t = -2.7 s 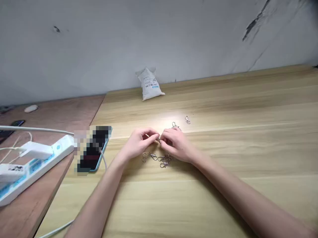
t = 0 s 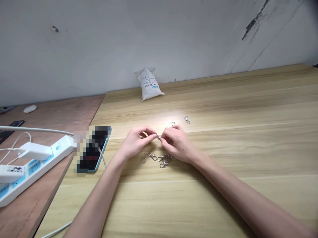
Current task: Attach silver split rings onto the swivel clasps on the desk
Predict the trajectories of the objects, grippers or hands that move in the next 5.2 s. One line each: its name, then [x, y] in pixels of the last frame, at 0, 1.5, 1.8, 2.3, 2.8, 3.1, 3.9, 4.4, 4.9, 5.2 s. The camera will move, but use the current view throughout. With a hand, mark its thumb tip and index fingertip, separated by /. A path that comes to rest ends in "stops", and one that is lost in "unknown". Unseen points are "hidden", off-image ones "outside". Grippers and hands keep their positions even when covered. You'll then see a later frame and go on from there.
left hand: [158, 135]/[157, 136] [157, 138]/[156, 139] [156, 139]/[155, 140] stops

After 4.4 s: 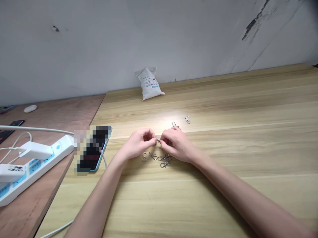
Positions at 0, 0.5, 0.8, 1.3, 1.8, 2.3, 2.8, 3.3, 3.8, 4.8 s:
silver swivel clasp: [159, 141] [159, 141] [159, 141] [159, 140] [160, 137] [160, 137] [160, 136] [161, 133] stops
silver split ring: [157, 139] [156, 140] [156, 140] [156, 138] [156, 136] [156, 136] [156, 135] [158, 133] [159, 132] [156, 131]
left hand: [157, 140]/[155, 142] [157, 140]/[155, 141] [157, 141]/[155, 142] [157, 139]/[154, 140] [155, 138]/[154, 139] [155, 139]/[155, 140] [156, 135]/[154, 138] [159, 136]/[158, 138] [162, 136]/[159, 139] [154, 132]/[155, 134]
right hand: [162, 142]/[164, 146] [162, 142]/[164, 145] [162, 142]/[164, 145] [162, 141]/[165, 145] [163, 139]/[166, 143] [163, 138]/[165, 143] [164, 138]/[166, 142] [164, 134]/[163, 138] [163, 134]/[164, 140] [165, 134]/[167, 138]

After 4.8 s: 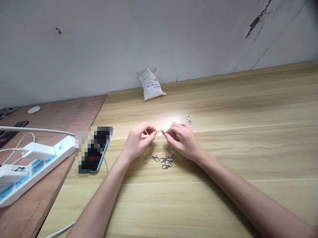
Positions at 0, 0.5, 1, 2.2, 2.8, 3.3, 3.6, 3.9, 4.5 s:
silver swivel clasp: [163, 132] [163, 135] [163, 140] [162, 141] [163, 141] [162, 141] [163, 139] stops
silver split ring: [158, 132] [158, 131] [162, 137] [162, 137] [162, 138] [162, 137] stops
left hand: [156, 133]/[156, 134] [157, 132]/[156, 133] [162, 137]/[162, 138] stops
right hand: [167, 135]/[168, 139] [167, 137]/[168, 141] [165, 141]/[169, 145] [164, 141]/[169, 145] [165, 142]/[168, 146] [164, 141]/[167, 146] [164, 141]/[165, 145] [164, 138]/[164, 142] [164, 140]/[162, 140]

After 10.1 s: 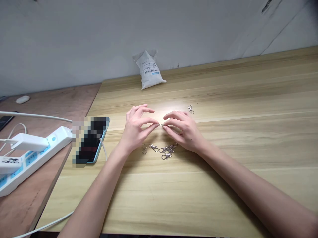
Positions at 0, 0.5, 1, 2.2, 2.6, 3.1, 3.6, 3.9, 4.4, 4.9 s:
silver swivel clasp: [163, 126] [163, 126] [163, 127] hidden hidden hidden hidden [164, 119] [162, 124] [169, 116]
silver split ring: [160, 125] [161, 126] [161, 127] [162, 122] [163, 120] [162, 121] [162, 123] [161, 120] [160, 124] [166, 117]
left hand: [157, 124]/[159, 125] [158, 125]/[159, 127] [160, 128]/[161, 129] [161, 122]/[161, 125] [162, 121]/[162, 124] [161, 123]/[161, 123] [160, 125]/[161, 125] [159, 122]/[159, 122] [158, 124]/[160, 124] [149, 118]/[150, 115]
right hand: [166, 126]/[164, 129] [166, 126]/[165, 128] [165, 127]/[164, 130] [164, 123]/[166, 126] [164, 124]/[165, 128] [166, 121]/[164, 123] [165, 125]/[163, 126] [167, 122]/[163, 122] [167, 123]/[164, 124] [172, 117]/[169, 118]

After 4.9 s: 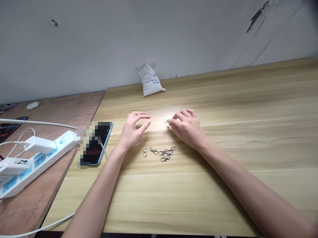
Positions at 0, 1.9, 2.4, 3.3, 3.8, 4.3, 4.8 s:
silver swivel clasp: [154, 151] hidden [157, 140] [156, 143] stops
silver split ring: [140, 142] [135, 149] [142, 144] [150, 139] [152, 143] [153, 145] [152, 147]
left hand: [150, 123]/[151, 120] [135, 153]/[138, 150] [143, 146]/[143, 137] [150, 138]/[149, 130] [151, 143]/[152, 144] [154, 145]/[153, 144] [154, 145]/[153, 145]

